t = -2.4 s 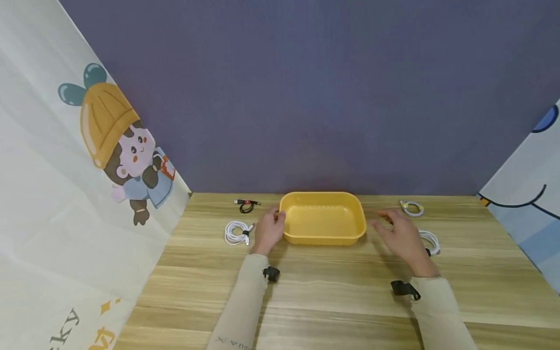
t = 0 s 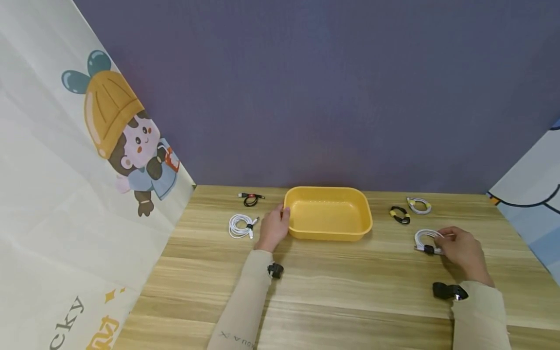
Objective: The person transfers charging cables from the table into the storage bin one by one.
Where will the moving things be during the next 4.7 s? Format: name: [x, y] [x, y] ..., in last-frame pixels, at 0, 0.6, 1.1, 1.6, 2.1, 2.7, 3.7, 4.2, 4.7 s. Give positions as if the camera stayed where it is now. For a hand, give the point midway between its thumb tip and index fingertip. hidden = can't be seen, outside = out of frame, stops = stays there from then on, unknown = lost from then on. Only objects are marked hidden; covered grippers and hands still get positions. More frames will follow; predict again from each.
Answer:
coiled white cable with black strap: [429, 242] [428, 241] [427, 238] [422, 233] [418, 230] [416, 218] [402, 219] [396, 219] [393, 217]
right hand: [445, 237] [443, 236] [442, 233] [438, 228] [434, 223] [430, 213] [418, 213] [412, 212] [409, 211]

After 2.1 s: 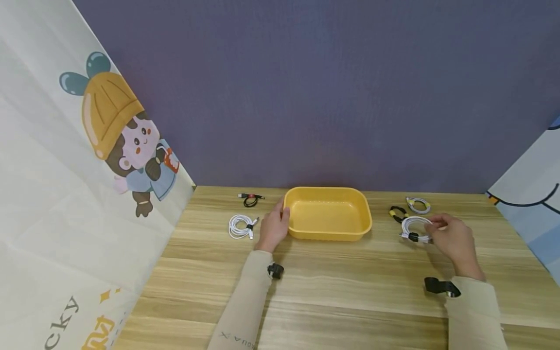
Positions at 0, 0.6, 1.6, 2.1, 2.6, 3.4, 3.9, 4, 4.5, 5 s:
coiled white cable with black strap: [417, 229] [415, 219] [401, 219] [396, 219] [392, 217] [388, 216] [382, 217] [381, 217] [379, 217] [376, 216]
right hand: [433, 223] [430, 213] [418, 213] [411, 212] [408, 211] [404, 211] [397, 212] [396, 212] [394, 212] [391, 211]

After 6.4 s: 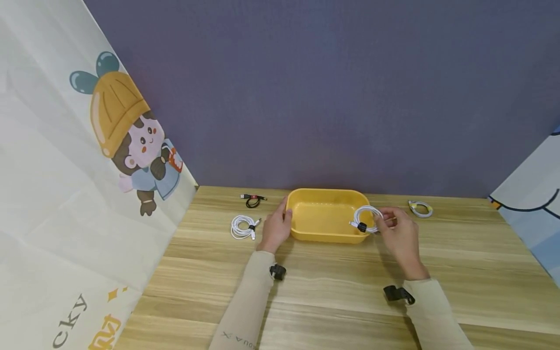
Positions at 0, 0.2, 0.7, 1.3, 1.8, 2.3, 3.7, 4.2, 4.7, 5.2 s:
coiled white cable with black strap: [367, 219] [367, 219] [365, 218] [362, 218] [359, 218] [356, 220] [347, 220] [345, 225] stops
right hand: [383, 215] [382, 214] [380, 214] [377, 214] [374, 214] [370, 215] [355, 212] [352, 220] stops

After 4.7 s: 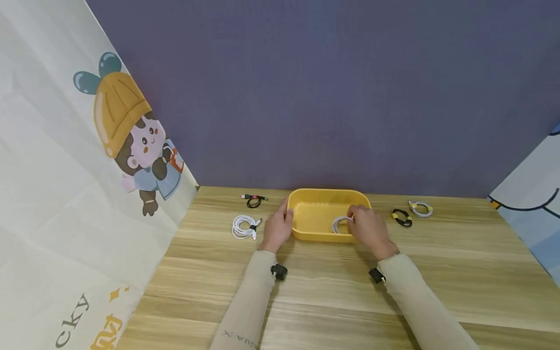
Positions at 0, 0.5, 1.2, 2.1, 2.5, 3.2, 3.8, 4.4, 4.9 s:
right hand: [352, 220] [351, 223] [350, 223] [351, 220] [351, 217] [353, 214] [355, 212] [359, 208] [376, 203]

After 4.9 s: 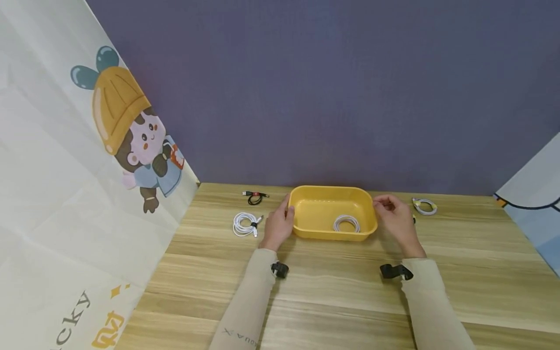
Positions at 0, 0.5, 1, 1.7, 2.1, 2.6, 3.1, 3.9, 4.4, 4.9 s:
coiled black cable with yellow strap: [404, 216] [404, 216] [404, 216] [406, 215] [405, 215] [405, 215] [407, 215] [407, 218] [407, 214] [408, 204]
right hand: [379, 201] [405, 202] [414, 211] [413, 219] [412, 221] [410, 221] [410, 224] [409, 227] [409, 223] [408, 213]

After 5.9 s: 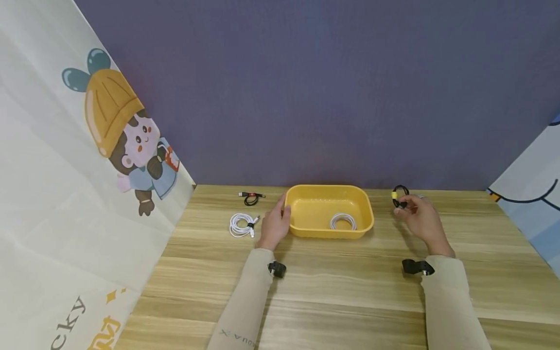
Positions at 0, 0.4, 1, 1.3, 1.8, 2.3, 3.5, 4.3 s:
coiled black cable with yellow strap: [400, 196] [397, 194] [392, 193] [389, 193] [386, 192] [384, 192] [374, 168] [368, 170]
right hand: [402, 205] [401, 203] [396, 201] [395, 201] [392, 201] [389, 201] [380, 175] [374, 177]

